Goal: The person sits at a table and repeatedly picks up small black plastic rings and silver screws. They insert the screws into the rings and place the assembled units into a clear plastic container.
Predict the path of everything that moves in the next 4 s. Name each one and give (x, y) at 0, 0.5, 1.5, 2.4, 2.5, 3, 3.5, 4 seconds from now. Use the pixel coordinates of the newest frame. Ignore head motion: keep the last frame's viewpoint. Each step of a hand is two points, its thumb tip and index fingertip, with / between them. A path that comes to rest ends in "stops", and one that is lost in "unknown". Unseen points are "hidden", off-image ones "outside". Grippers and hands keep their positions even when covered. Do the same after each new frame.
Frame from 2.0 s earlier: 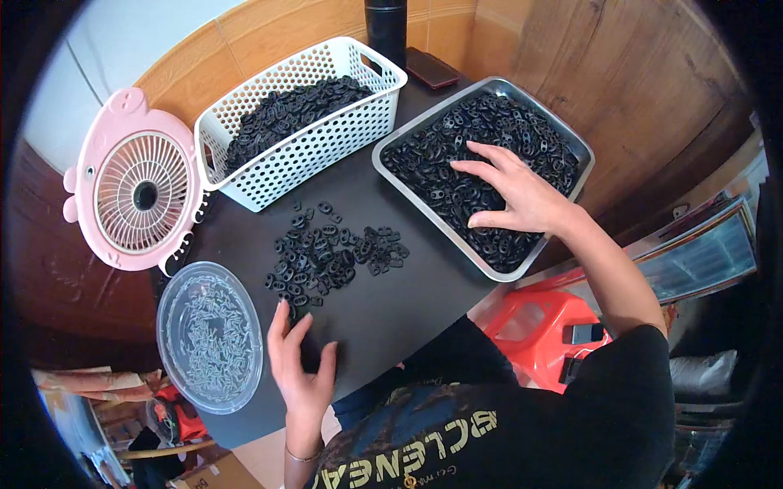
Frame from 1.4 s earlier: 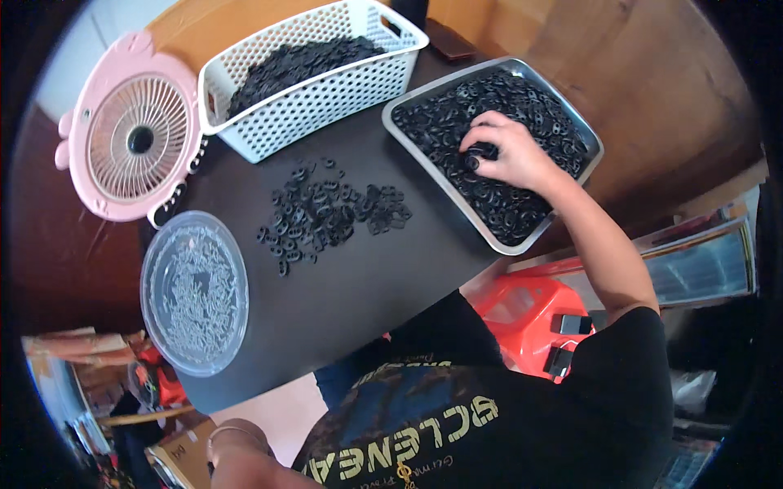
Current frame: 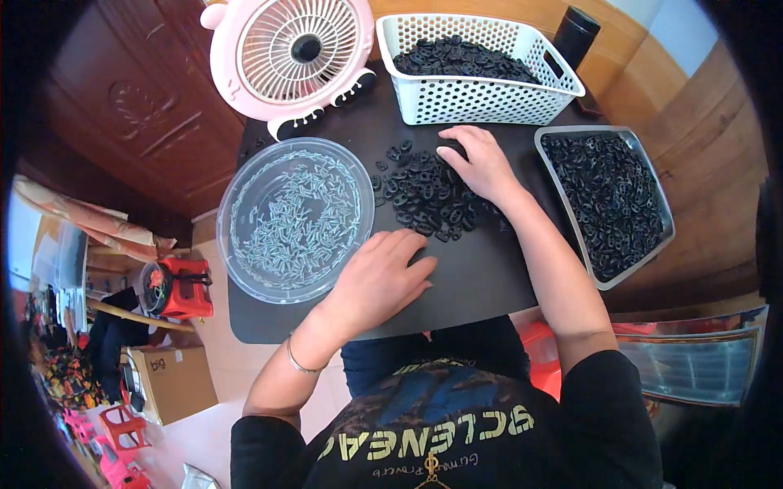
left hand: (424, 286)/(430, 264) (411, 164)/(411, 142) (347, 227)/(342, 207) (337, 234)/(336, 223) (336, 232)/(337, 222) (332, 227)/(332, 218) (334, 241)/(335, 229) (332, 236)/(334, 225)
right hand: (445, 150)/(448, 134) (555, 196)/(566, 163) (499, 183)/(495, 172) (462, 204)/(460, 199) (463, 203)/(461, 199) (468, 194)/(460, 186) (473, 184)/(465, 178) (482, 175)/(481, 159)

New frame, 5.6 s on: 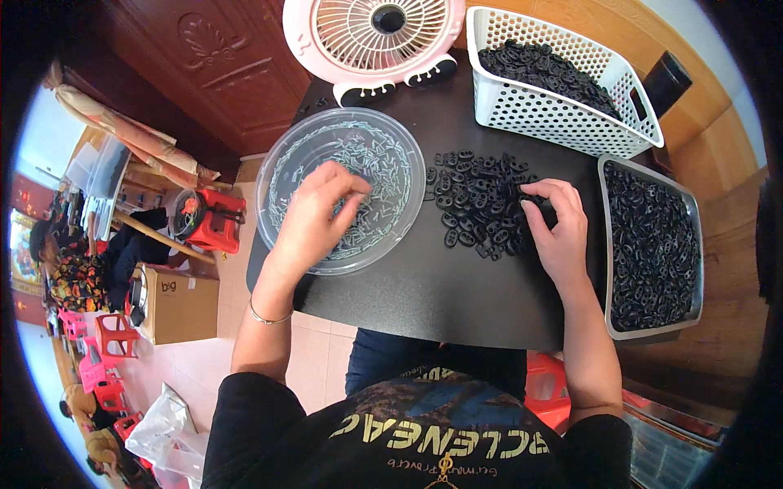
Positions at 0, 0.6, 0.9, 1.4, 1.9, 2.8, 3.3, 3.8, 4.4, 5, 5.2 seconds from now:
small silver screw: hidden hidden hidden (481, 181) (480, 195) stops
small black plastic ring: hidden hidden hidden hidden (481, 224) (505, 202) (503, 197) (493, 204) (492, 205) stops
left hand: (358, 198)/(365, 187) (379, 218)/(384, 211) (377, 208)/(381, 204) (473, 189)/(478, 175) (470, 196)/(478, 186) (476, 200)/(479, 194) (473, 202)/(476, 188) (476, 204)/(476, 186) (478, 208)/(478, 190) (477, 198)/(474, 203) (478, 200)/(476, 205)
right hand: (529, 205)/(532, 190) (529, 205)/(531, 193) (532, 204)/(532, 192) (487, 255)/(490, 245) (493, 227)/(487, 215) (502, 208)/(502, 189) (510, 198)/(500, 181) (495, 210)/(499, 190) (494, 212)/(499, 204) stops

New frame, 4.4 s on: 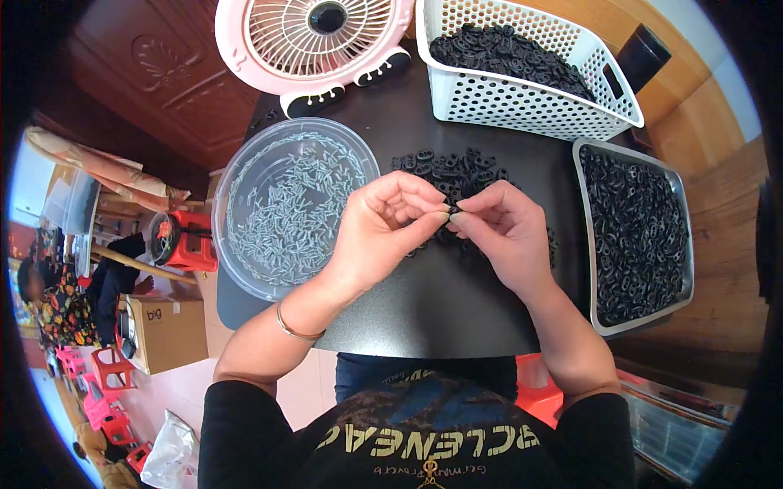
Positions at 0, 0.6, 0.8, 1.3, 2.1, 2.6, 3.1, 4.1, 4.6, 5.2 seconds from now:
small black plastic ring: (455, 211) (450, 208) (449, 208) (455, 214) (449, 213) (451, 207) (447, 209) (454, 202) (482, 182) (476, 187)
left hand: (440, 218)/(438, 198) (438, 207)/(436, 212) (439, 208)/(438, 214) (437, 217)/(436, 211) (436, 213)/(435, 215) (437, 209)/(443, 203) (437, 208)/(435, 213) (427, 201)/(429, 204) (436, 243)/(441, 226) (440, 261)/(446, 243)
right hand: (459, 220)/(463, 209) (460, 215)/(462, 204) (459, 215)/(461, 205) (462, 218)/(461, 210) (458, 216)/(460, 207) (458, 213)/(460, 203) (457, 214)/(458, 204) (463, 208)/(459, 195) (487, 186)/(476, 170) (481, 191)/(476, 179)

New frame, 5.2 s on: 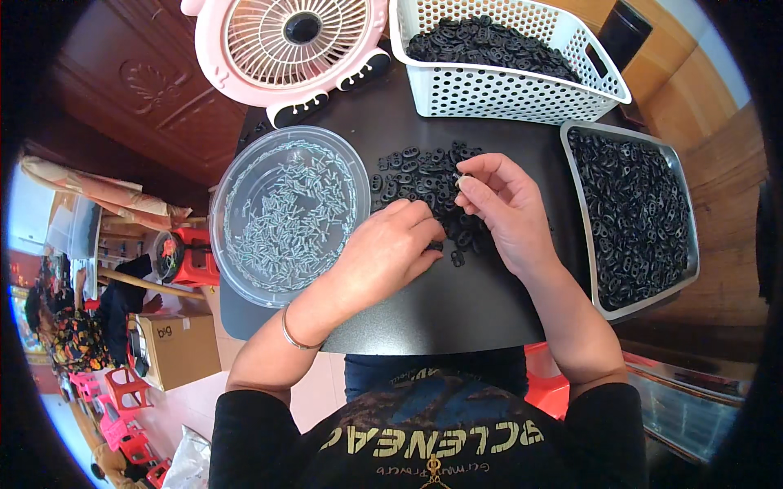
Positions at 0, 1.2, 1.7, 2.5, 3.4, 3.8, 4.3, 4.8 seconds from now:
small black plastic ring: (460, 178) (444, 201) (443, 204) (443, 202) hidden hidden hidden hidden
black plastic ring housing: (436, 244) (430, 199) (432, 202) (435, 203) (434, 207) (436, 210) (437, 213) (443, 220)
left hand: (433, 257)/(437, 238) (419, 204)/(418, 183) (423, 208)/(422, 189) (426, 211)/(425, 193) (418, 203)/(423, 185) (421, 205)/(422, 198) (424, 208)/(418, 203) (425, 217)/(412, 200)
right hand: (466, 182)/(460, 171) (452, 207)/(450, 193) (446, 213)/(449, 198) (449, 210)/(453, 198) (437, 224)/(434, 190) (434, 229)/(435, 195) (431, 231)/(432, 195) (434, 236)/(437, 204)

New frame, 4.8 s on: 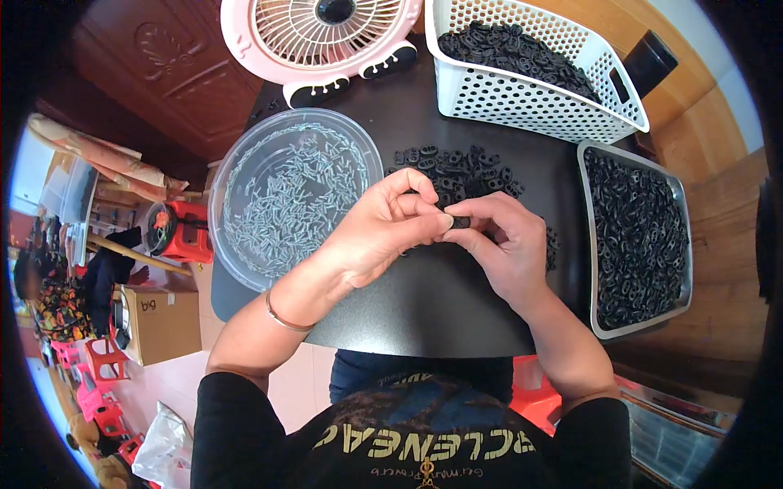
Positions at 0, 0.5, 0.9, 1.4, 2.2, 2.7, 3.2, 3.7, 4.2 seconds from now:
black plastic ring housing: (459, 222) (457, 219) (528, 119) hidden hidden hidden hidden hidden hidden
left hand: (442, 217)/(430, 198) (441, 212)/(433, 193) (432, 191)/(431, 196) (364, 133)/(377, 195) (340, 185)/(346, 174) (340, 190)/(342, 179) (338, 184)/(344, 175) (336, 171)/(336, 164) (371, 166)/(375, 160)
right hand: (447, 238)/(455, 206) (446, 234)/(453, 207) (512, 133)/(528, 101) (501, 165)/(499, 149) (437, 232)/(429, 209) (432, 238)/(426, 229) (435, 234)/(428, 214) (446, 232)/(437, 211) (450, 225)/(444, 204)

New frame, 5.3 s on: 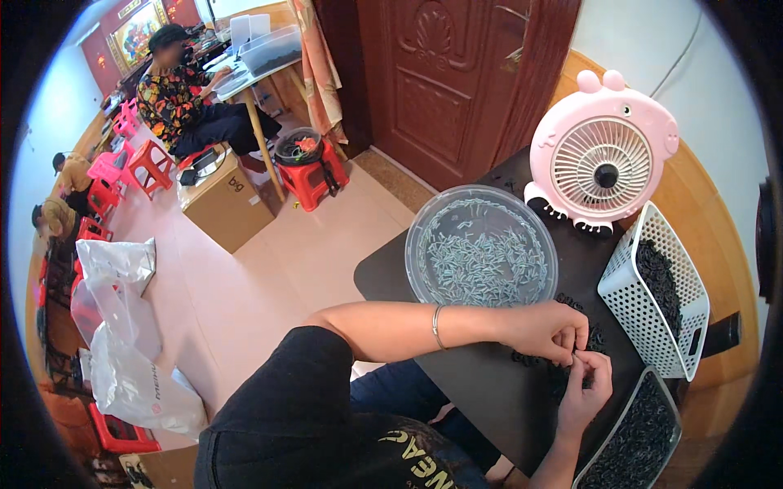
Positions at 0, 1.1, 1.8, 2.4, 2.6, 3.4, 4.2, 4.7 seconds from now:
small black plastic ring: hidden hidden hidden (562, 345) (561, 348) (581, 340) stops
left hand: (568, 358)/(575, 347) (545, 319)/(562, 313) (548, 334)/(562, 336) (552, 344)/(560, 341) (552, 345)/(560, 342) (575, 342)/(579, 335) stops

